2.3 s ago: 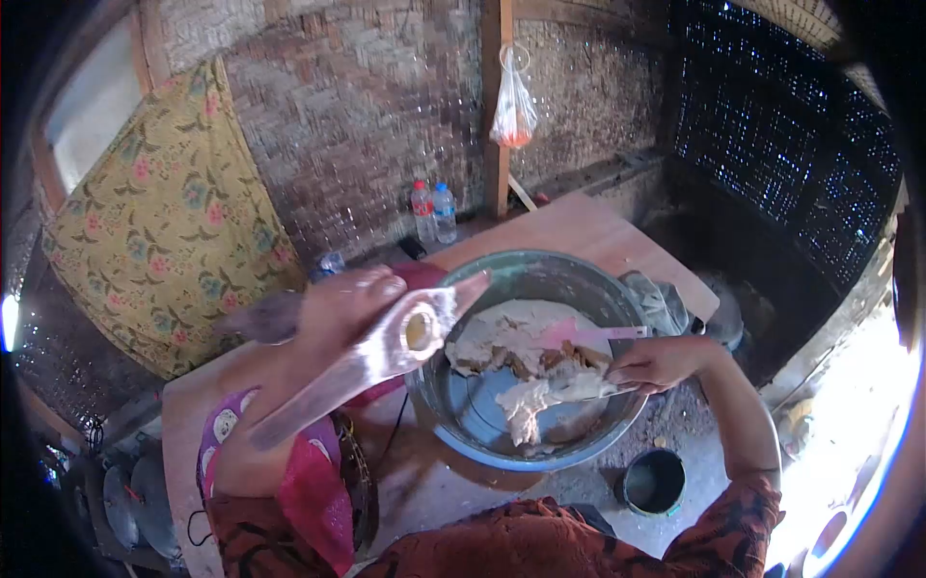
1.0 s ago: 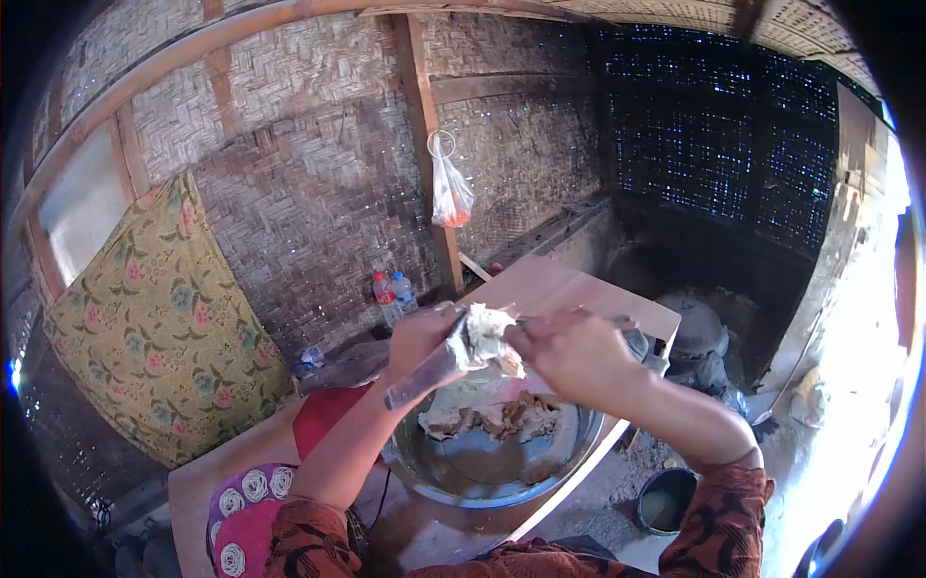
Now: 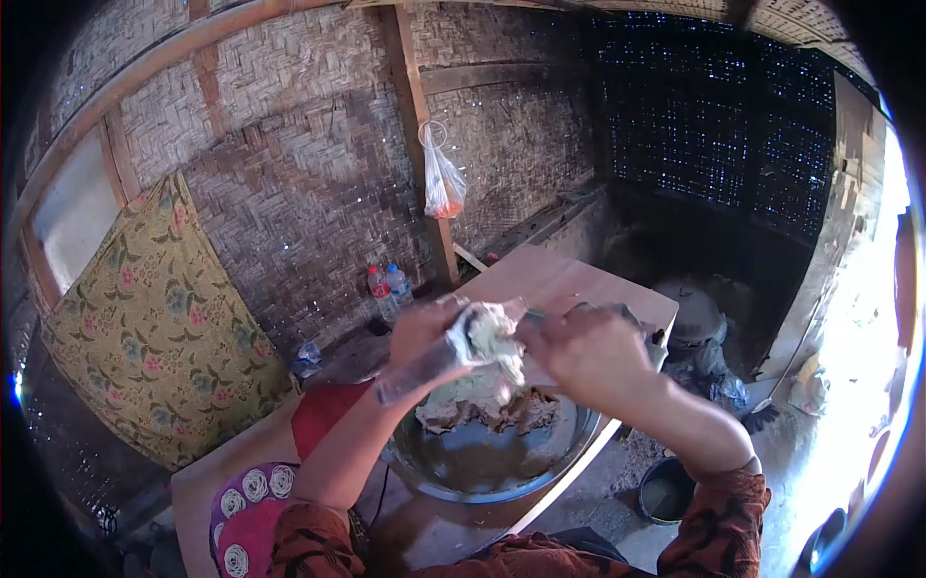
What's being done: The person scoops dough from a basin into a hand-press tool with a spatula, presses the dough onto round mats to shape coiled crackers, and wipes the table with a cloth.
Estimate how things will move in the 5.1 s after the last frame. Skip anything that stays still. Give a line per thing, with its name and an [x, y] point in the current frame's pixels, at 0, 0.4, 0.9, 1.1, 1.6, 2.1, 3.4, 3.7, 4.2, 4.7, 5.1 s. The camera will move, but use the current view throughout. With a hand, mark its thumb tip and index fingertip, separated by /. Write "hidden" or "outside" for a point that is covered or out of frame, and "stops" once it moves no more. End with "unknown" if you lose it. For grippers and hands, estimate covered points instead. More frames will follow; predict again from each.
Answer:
wooden press handle with brass barrel: [475, 340] [460, 342] [445, 335] [472, 322] [399, 284] [259, 413] outside outside outside outside outside
wooden press handle with white plunger: hidden [328, 376] [336, 380] [342, 395] [361, 441] [390, 497] [195, 561] [200, 560] [194, 561] [182, 572] [210, 574]
wooden spatula: [509, 341] [539, 343] [541, 362] [528, 317] [545, 396] [566, 392] stops
left hand: [482, 350]/[475, 315] [461, 344]/[450, 321] [465, 349]/[451, 322] [483, 328]/[473, 306] [422, 289]/[410, 268] [254, 400]/[273, 392] unknown
right hand: [558, 354]/[540, 331] [602, 360]/[587, 330] [597, 377]/[577, 351] [569, 351]/[560, 329] [570, 389]/[566, 380] [445, 465]/[388, 507] outside outside outside outside outside

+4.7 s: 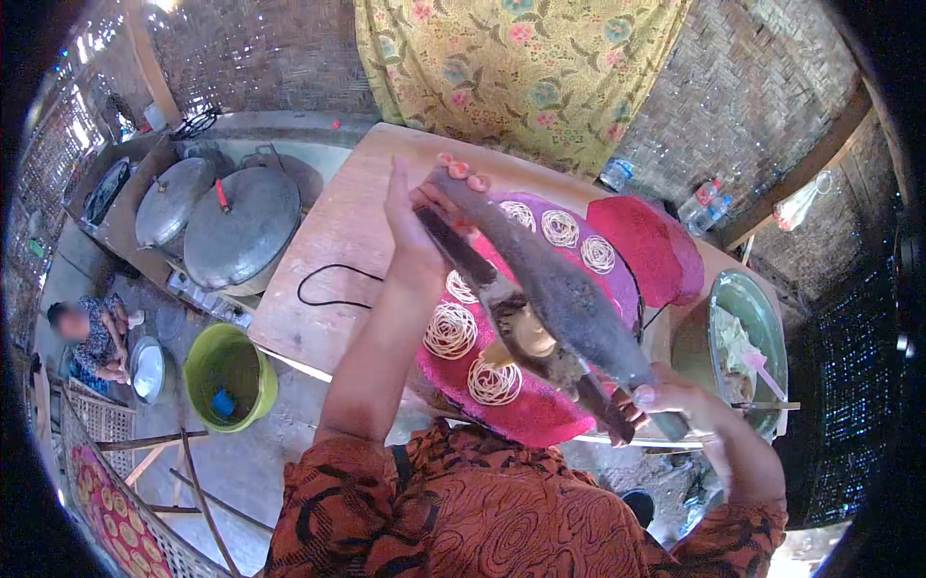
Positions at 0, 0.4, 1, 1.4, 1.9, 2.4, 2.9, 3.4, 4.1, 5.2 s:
wooden press handle with brass barrel: [521, 340] [525, 343] [538, 290] [556, 287] [552, 288] [555, 224] [535, 205] [544, 211] [552, 217] [596, 265]
wooden press handle with white plunger: [564, 296] [560, 314] [567, 261] [588, 253] [578, 260] [587, 199] [554, 179] [564, 186] [577, 198] [610, 240]
left hand: [389, 160]/[442, 166] [423, 190]/[452, 205] [424, 153]/[467, 162] [422, 144]/[461, 149] [424, 154]/[465, 165] [442, 83]/[483, 95] [427, 94]/[462, 103] [426, 94]/[463, 107] [440, 90]/[480, 107] [474, 138]/[503, 160]
right hand: [641, 397]/[613, 415] [621, 393]/[600, 406] [623, 305]/[603, 345] [647, 308]/[636, 353] [631, 311]/[625, 348] [640, 235]/[615, 284] [612, 202]/[604, 258] [620, 206]/[614, 259] [628, 217]/[609, 270] [656, 252]/[666, 308]

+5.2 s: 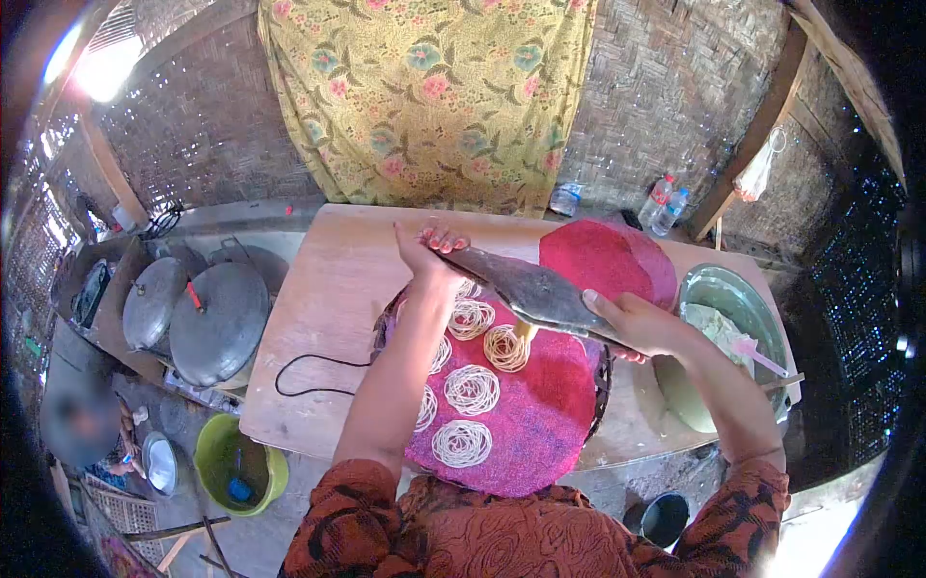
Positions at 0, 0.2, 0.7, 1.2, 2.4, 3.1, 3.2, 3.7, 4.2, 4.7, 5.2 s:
wooden press handle with brass barrel: [528, 322] [501, 322] [425, 454] [467, 477] [808, 204] [743, 251] [763, 274] [783, 295] [807, 261] [796, 277] [800, 279]
wooden press handle with white plunger: [538, 293] [513, 297] [417, 413] [419, 565] [774, 278] [728, 274] [775, 223] [764, 277] [761, 282] [759, 287] [756, 296]
wooden spatula: [778, 383] [778, 383] hidden hidden [747, 392] [742, 384] [732, 412] [790, 342] [781, 306] [794, 329] [772, 304]
left hand: [392, 220]/[421, 237] [378, 224]/[407, 242] [447, 451]/[452, 412] [487, 466]/[496, 441] [813, 205]/[799, 183] [731, 243]/[752, 206] [754, 258]/[774, 232] [779, 295]/[787, 270] [812, 278]/[810, 253] [799, 289]/[800, 268] [800, 284]/[803, 264]
right hand: [586, 296]/[612, 347] [556, 304]/[580, 345] [535, 435]/[541, 396] [430, 564]/[350, 548] [765, 388]/[767, 380] [769, 394]/[765, 393] [768, 398]/[763, 397] [833, 353]/[828, 337] [816, 355]/[818, 332] [833, 372]/[840, 351] [806, 352]/[806, 337]

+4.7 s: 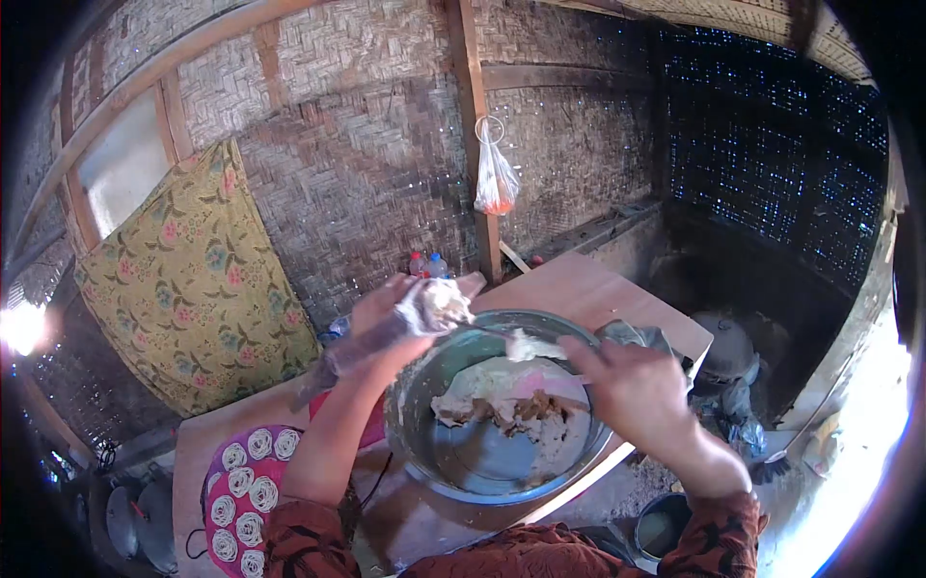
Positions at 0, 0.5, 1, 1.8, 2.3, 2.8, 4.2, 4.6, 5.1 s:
wooden press handle with brass barrel: [431, 308] [457, 297] [480, 329] [453, 278] [268, 235] [361, 375] [412, 510] [388, 550] outside
wooden press handle with white plunger: [318, 381] [347, 383] [345, 341] [361, 337] [370, 335] [507, 382] [462, 463] [469, 509] outside
wooden spatula: [528, 344] [506, 327] [511, 334] [496, 297] [558, 408] [610, 385] stops
left hand: [450, 315]/[432, 292] [464, 303]/[448, 279] [474, 334]/[461, 303] [456, 276]/[441, 258] [287, 227]/[288, 231] [386, 372]/[372, 355] [436, 540]/[430, 503] outside/[397, 552] outside
right hand: [588, 378]/[571, 344] [543, 370]/[533, 350] [561, 358]/[539, 324] [548, 357]/[535, 315] [561, 395]/[556, 376] [535, 381]/[504, 424] [522, 534]/[500, 490] [480, 547]/[471, 542] outside/[385, 570]

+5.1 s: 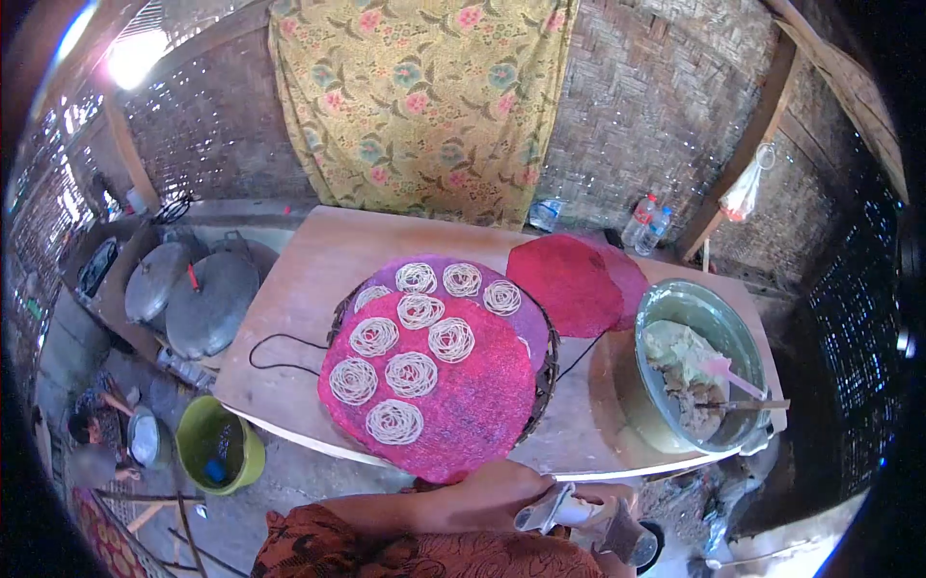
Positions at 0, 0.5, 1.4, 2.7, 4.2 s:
wooden press handle with brass barrel: [547, 509] [441, 527] [191, 415] [263, 351] [263, 342]
wooden press handle with white plunger: [622, 532] [533, 557] [158, 388] [243, 331] [246, 326]
left hand: [540, 519]/[540, 494] [473, 546]/[487, 515] [206, 425]/[197, 417] [284, 360]/[273, 368] [333, 351]/[329, 353]
right hand: [586, 484]/[571, 475] [524, 526]/[508, 510] [540, 365]/[550, 367] [541, 362]/[549, 366] [535, 364]/[537, 369]

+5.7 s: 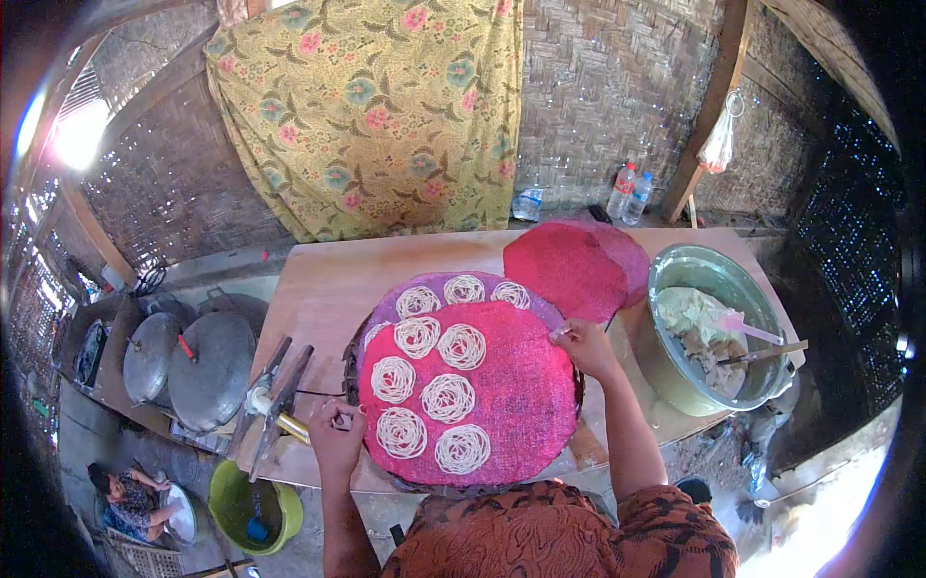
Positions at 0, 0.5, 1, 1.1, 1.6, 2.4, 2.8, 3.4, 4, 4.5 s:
wooden press handle with brass barrel: [281, 413] [281, 413] [278, 416] [276, 410] [277, 403] [560, 453] [552, 287] [510, 273] [519, 295] [553, 286]
wooden press handle with white plunger: [258, 399] [258, 399] [252, 401] [249, 399] [247, 348] [638, 387] [576, 249] [524, 239] [532, 263] [569, 258]
left hand: [359, 414]/[354, 417] [300, 407]/[291, 408] [286, 420]/[289, 419] [281, 405]/[286, 405] [308, 413]/[296, 394] [457, 188]/[589, 182] [457, 178]/[497, 178] [402, 184]/[431, 182] [415, 214]/[444, 211] [464, 197]/[487, 203]
right hand: [555, 338]/[560, 335] [586, 332]/[592, 329] [591, 337]/[590, 338] [587, 336]/[586, 338] [582, 354]/[577, 353] [653, 413]/[560, 510] [618, 277]/[588, 318] [570, 267]/[572, 304] [578, 289]/[583, 320] [613, 275]/[612, 319]

